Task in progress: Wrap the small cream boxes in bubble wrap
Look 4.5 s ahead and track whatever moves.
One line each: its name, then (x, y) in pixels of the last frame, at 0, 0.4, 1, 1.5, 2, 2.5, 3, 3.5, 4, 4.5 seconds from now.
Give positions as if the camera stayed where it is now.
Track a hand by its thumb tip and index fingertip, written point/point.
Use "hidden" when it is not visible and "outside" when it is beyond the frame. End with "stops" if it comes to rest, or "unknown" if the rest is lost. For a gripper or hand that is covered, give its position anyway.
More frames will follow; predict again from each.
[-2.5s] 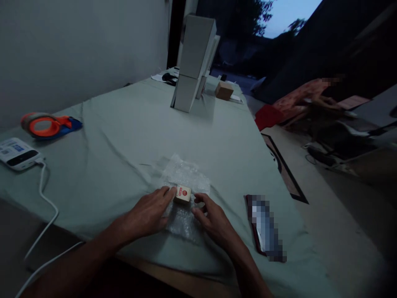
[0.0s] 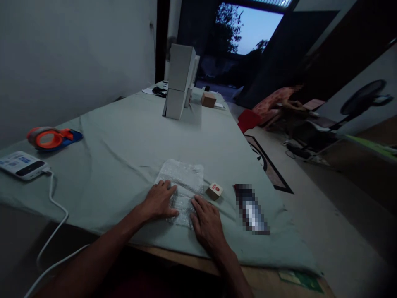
small cream box with red logo: (215, 191) (215, 191) (215, 191) (215, 191) (215, 191) (209, 182) (188, 188) (181, 185) (178, 187) (178, 187)
clear bubble wrap sheet: (180, 190) (179, 191) (179, 192) (177, 191) (178, 192) (178, 192) (170, 195) (175, 188) stops
left hand: (177, 214)/(177, 190) (172, 216)/(171, 193) (171, 216)/(171, 194) (189, 211)/(190, 195) (193, 224)/(194, 198) (193, 222)/(194, 195) (181, 228)/(180, 204) (176, 208)/(175, 194) (167, 213)/(169, 189) (158, 210)/(166, 207)
right hand: (194, 215)/(190, 201) (194, 215)/(191, 202) (194, 215)/(191, 202) (198, 213)/(191, 202) (217, 203)/(219, 189) (206, 185)/(208, 172) (187, 193)/(184, 178) (180, 189)/(180, 175) (177, 192)/(178, 179) (178, 192)/(180, 177)

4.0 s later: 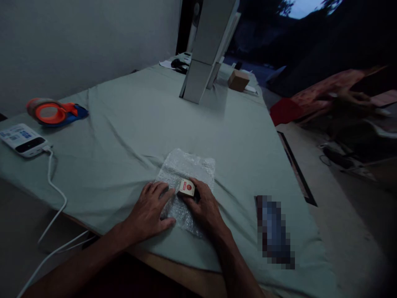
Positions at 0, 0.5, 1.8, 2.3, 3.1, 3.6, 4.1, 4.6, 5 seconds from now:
small cream box with red logo: (187, 189) (187, 189) (189, 187) (190, 187) (189, 199) hidden hidden hidden hidden
clear bubble wrap sheet: (185, 190) (185, 190) (189, 176) (191, 174) (191, 185) (191, 182) (188, 181) (184, 182) (192, 182)
left hand: (170, 217)/(176, 190) (161, 212)/(171, 210) (180, 188)/(180, 193) (184, 186)/(184, 186) (187, 189)/(187, 191) (172, 181)/(176, 175) (164, 184)/(160, 179) (169, 185)/(164, 175) (180, 188)/(180, 189)
right hand: (186, 195)/(189, 179) (186, 195)/(192, 177) (200, 200)/(199, 178) (197, 187)/(199, 191) (206, 190)/(204, 187) (186, 200)/(184, 192) (186, 198)/(181, 189) (184, 199)/(181, 191) (187, 197)/(183, 179)

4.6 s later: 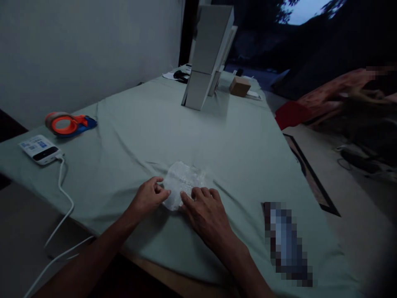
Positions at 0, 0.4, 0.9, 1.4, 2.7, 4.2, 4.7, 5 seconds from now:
clear bubble wrap sheet: (185, 187) (193, 187) (200, 199) (200, 198) (192, 186) (189, 208) stops
left hand: (169, 190)/(165, 180) (180, 193)/(180, 194) (184, 208)/(187, 211) (187, 209)/(196, 204) (188, 202)/(190, 202) (185, 204)/(188, 198) (192, 204)/(190, 180) (191, 209)/(190, 180)
right hand: (185, 204)/(182, 196) (188, 202)/(183, 184) (212, 212)/(217, 193) (207, 205)/(219, 192) (194, 215)/(193, 184) (198, 216)/(192, 203) (196, 201)/(196, 201) (196, 201)/(195, 193)

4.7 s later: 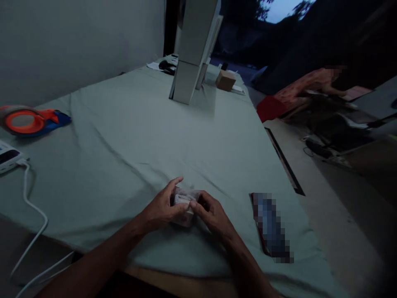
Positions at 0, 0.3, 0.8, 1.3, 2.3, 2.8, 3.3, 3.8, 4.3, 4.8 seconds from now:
small cream box with red logo: (183, 208) (185, 208) (186, 205) (184, 204) (186, 203) (186, 204) (185, 204) (185, 203) (188, 196) (192, 197)
clear bubble wrap sheet: (184, 205) (185, 206) (186, 203) (183, 202) (185, 202) (186, 203) (185, 203) (185, 203) (187, 196) (192, 194)
left hand: (187, 204)/(183, 178) (186, 209)/(183, 179) (183, 204)/(184, 177) (182, 196)/(182, 175) (180, 197)/(182, 182) (182, 199)/(184, 196) (182, 198)/(184, 196) (180, 200)/(183, 196) (177, 196)/(181, 188) (182, 200)/(188, 193)
right hand: (191, 200)/(190, 199) (191, 200)/(189, 191) (189, 207)/(187, 198) (185, 205)/(185, 194) (188, 202)/(191, 185) (191, 188)/(187, 195) (190, 199)/(186, 201) (189, 212)/(184, 199) (194, 202)/(189, 189) (204, 197)/(203, 184)

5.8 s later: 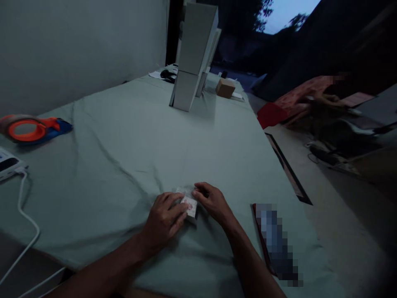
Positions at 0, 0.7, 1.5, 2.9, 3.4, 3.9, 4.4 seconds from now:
small cream box with red logo: (189, 208) (185, 204) (189, 207) (187, 204) (189, 207) (185, 207) (180, 216)
clear bubble wrap sheet: (189, 204) (185, 203) (190, 207) (187, 203) (189, 201) (189, 196) (186, 201)
left hand: (184, 211)/(189, 206) (186, 210)/(191, 205) (185, 209)/(189, 205) (186, 210)/(190, 204) (184, 211)/(189, 207) (177, 206)/(176, 189) (179, 196)/(179, 186)
right hand: (195, 190)/(194, 187) (192, 206)/(188, 200) (193, 199)/(191, 202) (196, 209)/(188, 206) (199, 191)/(196, 186) (204, 179)/(199, 181) (213, 175)/(212, 169)

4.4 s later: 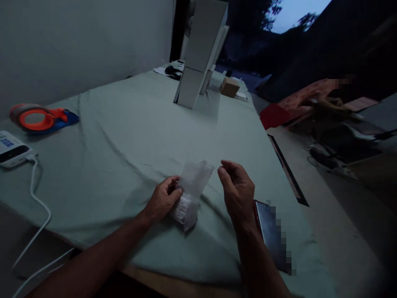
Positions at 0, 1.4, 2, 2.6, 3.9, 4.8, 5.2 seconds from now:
small cream box with red logo: (183, 209) (188, 219) (189, 216) (186, 214) (186, 199) stops
clear bubble wrap sheet: (189, 195) (189, 209) (193, 206) (188, 203) stops
left hand: (184, 189)/(184, 180) (169, 179)/(166, 168) (179, 209)/(192, 177) (174, 211)/(190, 191) (167, 213)/(182, 181) (155, 240)/(179, 223) (166, 223)/(173, 227)
right hand: (218, 170)/(217, 165) (219, 184)/(213, 188) (218, 186)/(221, 180) (201, 211)/(198, 194) (189, 209)/(190, 191) (190, 208)/(193, 190) (194, 209)/(195, 190)

